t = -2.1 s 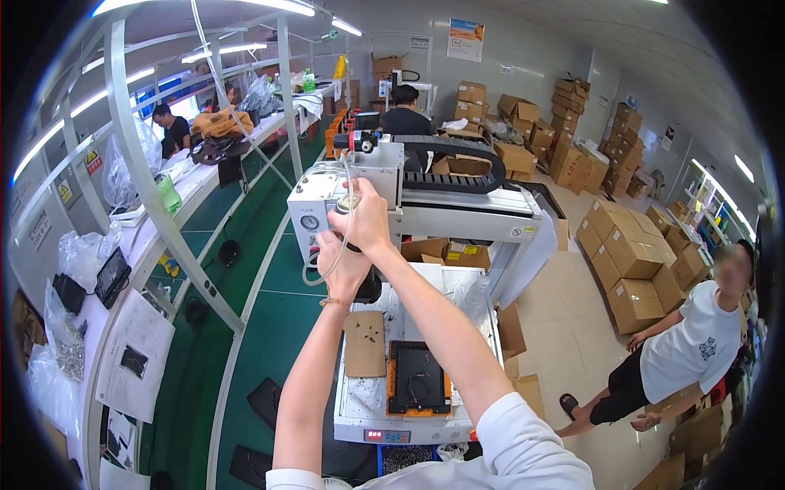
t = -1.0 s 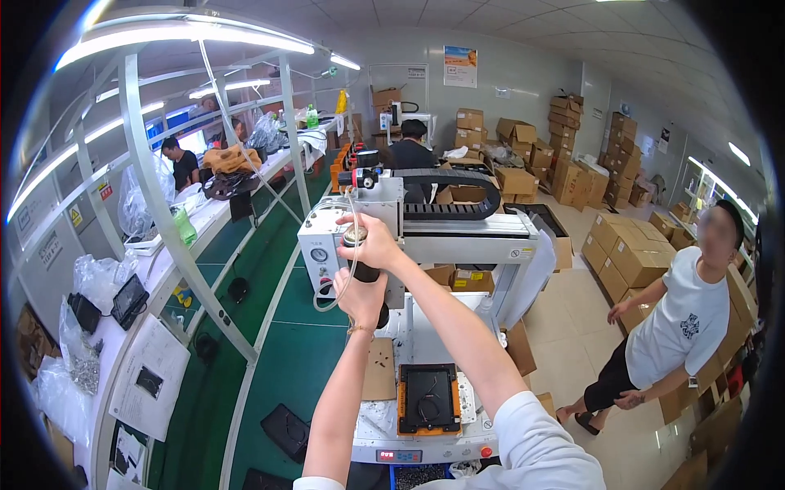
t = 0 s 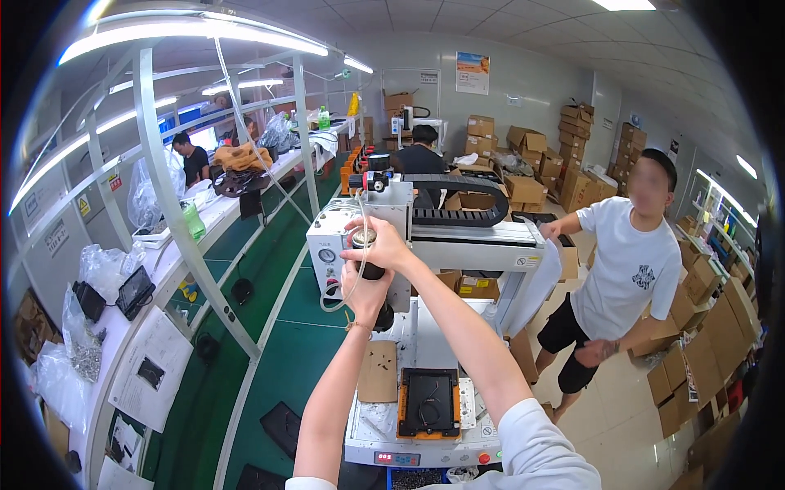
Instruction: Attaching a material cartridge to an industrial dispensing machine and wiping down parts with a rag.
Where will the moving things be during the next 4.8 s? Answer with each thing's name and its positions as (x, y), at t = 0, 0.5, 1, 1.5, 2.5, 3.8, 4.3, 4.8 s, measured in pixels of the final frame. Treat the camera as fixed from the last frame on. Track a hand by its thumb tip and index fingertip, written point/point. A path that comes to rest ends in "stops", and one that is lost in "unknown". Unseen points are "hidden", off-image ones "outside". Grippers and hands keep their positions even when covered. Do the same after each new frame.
black round screw cap: hidden hidden hidden hidden (471, 363) (368, 222) stops
translucent air hose: (342, 301) (342, 301) (342, 301) (342, 301) (342, 301) (264, 269) (272, 265) (271, 265)
left hand: (389, 265)/(361, 258) (386, 267)/(365, 263) (392, 267)/(362, 258) (384, 258)/(363, 251) (382, 238)/(357, 234) (320, 234)/(332, 221) stops
right hand: (345, 256)/(351, 227) (349, 243)/(367, 221) (346, 256)/(357, 226) (347, 247)/(363, 223) (471, 366)/(479, 349) (361, 235)/(370, 214) (354, 238)/(386, 218) (349, 238)/(383, 218)

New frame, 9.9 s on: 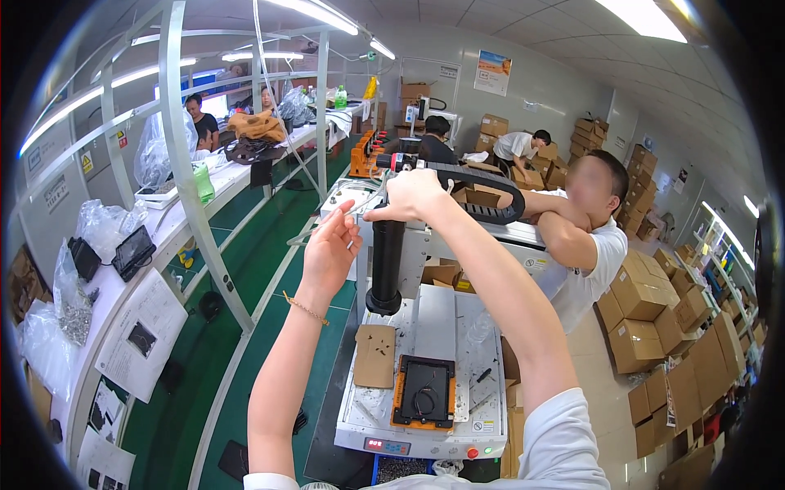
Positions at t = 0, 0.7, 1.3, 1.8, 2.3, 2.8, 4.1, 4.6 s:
translucent air hose: (296, 240) (299, 243) (302, 245) (320, 270) (320, 270) (320, 270) (313, 270) (326, 275)
right hand: (370, 222)/(402, 198) (367, 225)/(391, 209) (364, 222)/(393, 207) (363, 222)/(393, 211) (366, 220)/(395, 213) (423, 212)/(434, 204) (406, 224)/(412, 215) (364, 225)/(367, 205)

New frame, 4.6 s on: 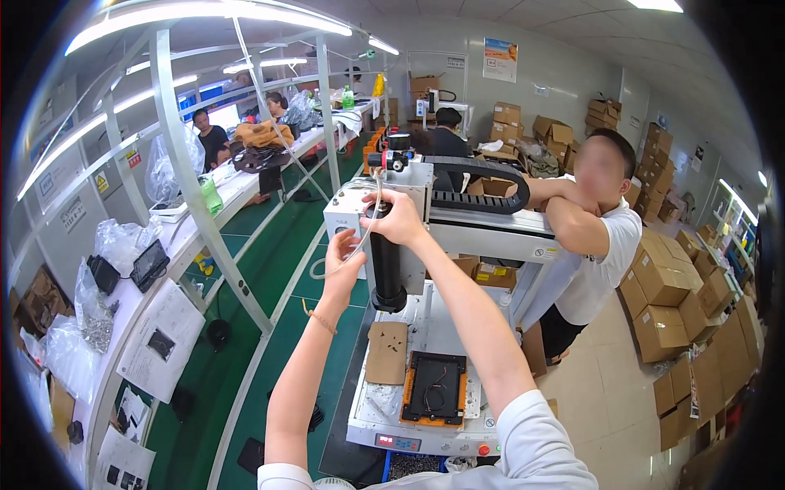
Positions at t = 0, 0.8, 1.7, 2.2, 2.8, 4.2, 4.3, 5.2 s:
translucent air hose: (326, 274) (338, 287) (480, 164) (466, 136) (446, 150) (443, 155) (444, 159) (456, 153)
left hand: (363, 256)/(355, 231) (336, 284)/(337, 280) (392, 213)/(362, 202) (402, 215)/(380, 206) (400, 231)/(367, 207) (378, 237)/(355, 218) (393, 221)/(363, 202) (410, 219)/(377, 201)
right hand: (359, 223)/(363, 203) (361, 224)/(374, 197) (440, 221)/(425, 228) (430, 151)/(414, 174) (394, 145)/(385, 169) (419, 144)/(406, 169) (420, 149)/(407, 174) (397, 139)/(391, 160)

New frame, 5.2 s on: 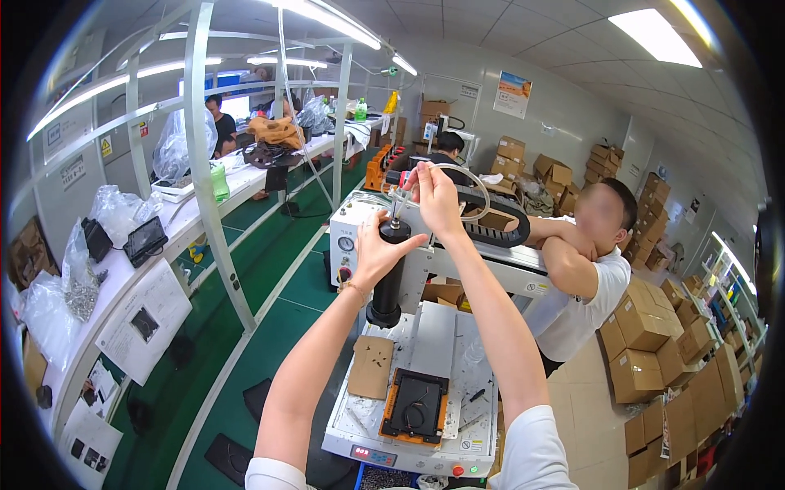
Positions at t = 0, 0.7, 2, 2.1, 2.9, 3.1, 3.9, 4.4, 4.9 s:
translucent air hose: (481, 186) (468, 186) (430, 218) stops
stained white rag: (432, 483) (432, 483) (432, 483) (432, 483) (432, 483) (432, 483) (457, 489) (390, 447) (366, 358)
left hand: (419, 240)/(389, 218) (399, 214)/(399, 205) (417, 236)/(391, 226) (416, 245)/(383, 231) (343, 347)/(331, 341) (337, 390)/(327, 383) (386, 461)/(382, 454) (379, 442)/(374, 421) (346, 338)/(361, 336)
right hand: (422, 162)/(411, 181) (398, 173)/(396, 193) (472, 437)/(476, 425) (478, 454)/(481, 445) (479, 487)/(477, 484) outside outside (442, 481)/(435, 472) (471, 467)/(461, 469)

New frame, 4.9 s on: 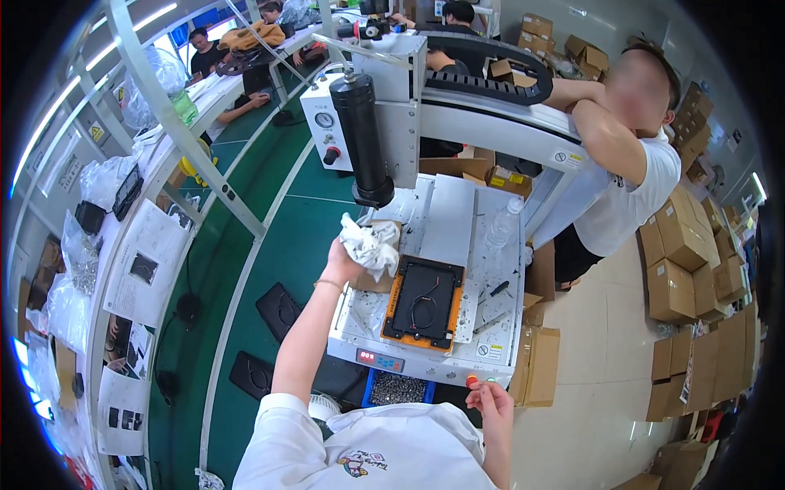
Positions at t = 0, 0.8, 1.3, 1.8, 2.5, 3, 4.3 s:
stained white rag: (370, 246) (384, 232) (383, 234) (385, 245) (382, 237) (332, 297) (355, 262)
left hand: (347, 226)/(362, 222) (370, 215)/(380, 212) (366, 210)/(378, 210) (364, 224)/(383, 221) (363, 221)/(376, 219) (325, 271)/(323, 260) unknown
right hand: (482, 385)/(471, 385) (481, 379)/(470, 381) (471, 378)/(461, 381) (469, 376)/(460, 378) (463, 381)/(455, 382) (433, 300)/(428, 290) (392, 208)/(392, 202)

